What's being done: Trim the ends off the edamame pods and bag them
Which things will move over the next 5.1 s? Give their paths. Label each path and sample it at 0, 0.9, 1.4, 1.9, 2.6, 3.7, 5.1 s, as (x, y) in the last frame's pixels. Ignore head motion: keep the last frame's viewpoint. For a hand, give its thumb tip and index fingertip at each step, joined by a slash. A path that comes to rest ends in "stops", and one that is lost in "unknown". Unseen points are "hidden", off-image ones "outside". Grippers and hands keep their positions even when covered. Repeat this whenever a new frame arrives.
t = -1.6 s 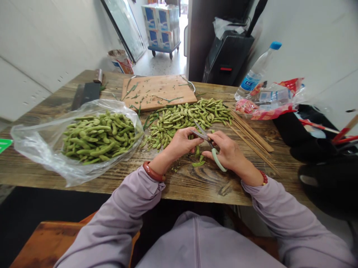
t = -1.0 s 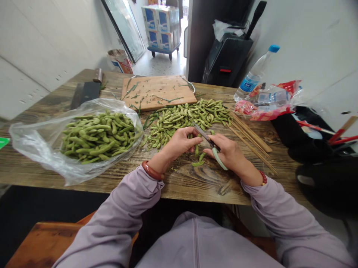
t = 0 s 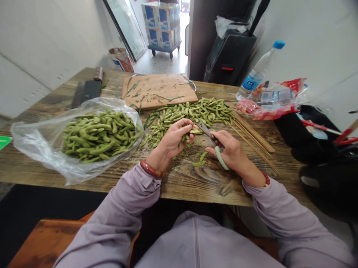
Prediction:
scissors with pale green handles: (214, 141) (212, 141) (213, 140) (213, 141) (218, 138) (223, 132) (227, 123)
small handful of edamame pods: (190, 135) (189, 139) (195, 143) (196, 144) (191, 139) hidden hidden
left hand: (196, 127)/(192, 126) (201, 128)/(195, 128) (206, 133)/(202, 134) (207, 135)/(203, 136) (199, 128)/(194, 131) (161, 122)/(161, 120) unknown
right hand: (206, 149)/(207, 135) (205, 150)/(206, 135) (206, 149)/(208, 133) (204, 150)/(207, 138) (208, 144)/(210, 132) (213, 135)/(215, 126) (219, 128)/(225, 115)

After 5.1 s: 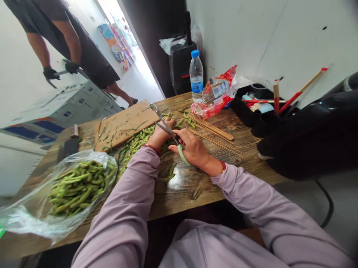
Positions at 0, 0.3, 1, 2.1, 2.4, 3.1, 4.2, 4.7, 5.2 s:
scissors with pale green handles: (175, 138) (173, 140) (174, 136) (171, 144) (172, 146) (174, 142) (179, 140) (182, 141) (181, 145)
right hand: (169, 146)/(170, 133) (167, 148)/(167, 135) (169, 145)/(169, 132) (167, 151)/(167, 138) (167, 153)/(166, 141) (168, 148)/(168, 136) (171, 145)/(171, 134) (173, 146)/(173, 135) (172, 149)/(172, 139)

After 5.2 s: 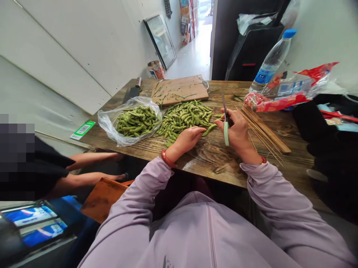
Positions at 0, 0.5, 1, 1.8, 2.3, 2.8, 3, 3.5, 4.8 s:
scissors with pale green handles: (226, 119) (221, 118) (221, 118) (219, 122) (218, 125) (217, 125) (216, 127) (219, 122) (213, 126)
green edamame pod: hidden hidden hidden hidden (208, 125) (210, 123) (209, 125) (207, 115) (200, 116)
left hand: (203, 133)/(208, 132) (174, 149)/(177, 149) (180, 137)/(184, 137) (203, 116)/(206, 115) (213, 129)/(215, 124) (209, 132)/(213, 133) (210, 131)/(213, 132) (208, 117)/(208, 117) (207, 121)/(209, 121)
right hand: (216, 119)/(219, 111) (212, 122)/(217, 112) (213, 120)/(216, 113) (210, 123)/(212, 115) (210, 126)/(211, 119) (211, 126)/(210, 118) (210, 126)/(209, 119) (210, 125)/(213, 115) (206, 132)/(209, 123)

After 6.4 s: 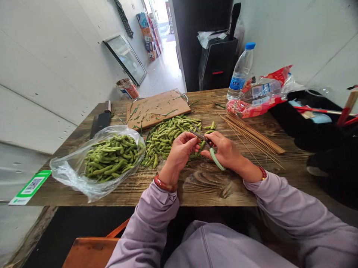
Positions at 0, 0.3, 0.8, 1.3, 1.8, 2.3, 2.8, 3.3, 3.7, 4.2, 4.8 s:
scissors with pale green handles: (208, 143) (207, 143) (206, 144) (214, 141) (218, 134) (215, 137) (212, 140) (210, 143) (207, 143) stops
green edamame pod: hidden hidden hidden hidden (204, 139) (199, 133) (196, 134) (197, 137) (194, 139) (194, 140) (191, 138)
left hand: (200, 140)/(197, 139) (201, 139)/(201, 140) (203, 141)/(202, 141) (192, 139)/(194, 137) (206, 145)/(205, 145) (201, 140)/(195, 137) (200, 139)/(195, 136) (204, 141)/(201, 140) (203, 140)/(204, 140) (203, 141)/(204, 140) (199, 137)/(197, 141)
right hand: (201, 153)/(202, 139) (200, 154)/(201, 139) (200, 154)/(201, 142) (205, 145)/(206, 134) (208, 137)/(210, 127) (204, 144)/(207, 131) (201, 150)/(203, 134) (201, 151)/(203, 137) (201, 155)/(201, 140) stops

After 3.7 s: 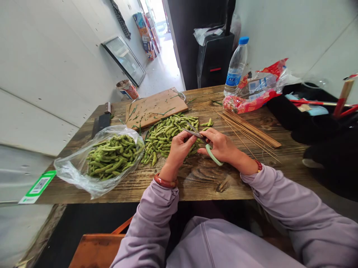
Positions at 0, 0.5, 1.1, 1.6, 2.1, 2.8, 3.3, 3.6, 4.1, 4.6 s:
scissors with pale green handles: (204, 140) (204, 141) (204, 141) (205, 139) (205, 139) (213, 130) (210, 133) (210, 134) (206, 138) (204, 142)
green edamame pod: (190, 136) (190, 138) (187, 135) (186, 132) (188, 133) (181, 139) hidden hidden hidden hidden
green edamame pod: hidden hidden hidden hidden hidden hidden hidden (192, 142) (186, 136) (190, 135)
left hand: (198, 137)/(200, 137) (199, 138)/(201, 137) (194, 134)/(193, 138) (187, 131)/(184, 132) (191, 132)/(189, 133) (183, 129)/(181, 134) (194, 148)/(199, 145) (197, 142)/(198, 141) (193, 136)/(193, 137) (193, 137)/(194, 138)
right hand: (198, 151)/(197, 137) (198, 151)/(198, 139) (199, 150)/(199, 139) (197, 149)/(198, 134) (196, 149)/(199, 136) (204, 137)/(206, 126) (202, 140)/(204, 130) (202, 139)/(204, 131) (199, 149)/(200, 135) (198, 152)/(198, 140)

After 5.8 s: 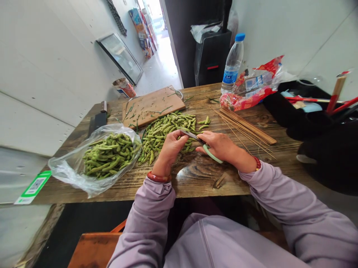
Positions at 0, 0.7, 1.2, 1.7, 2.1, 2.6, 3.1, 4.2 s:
scissors with pale green handles: (201, 141) (201, 138) (202, 139) (201, 140) (209, 129) (206, 131) (208, 129) (210, 129)
left hand: (190, 137)/(190, 139) (188, 132)/(185, 133) (192, 134)/(190, 134) (189, 135)/(186, 134) (187, 131)/(189, 133) (192, 138)/(195, 137) (191, 129)/(188, 134) (191, 150)/(194, 152)
right hand: (197, 149)/(197, 141) (196, 149)/(196, 136) (196, 147)/(196, 137) (197, 146)/(197, 139) (200, 135)/(202, 126) (198, 138)/(200, 129) (201, 136)/(202, 126) (202, 136)/(203, 127)

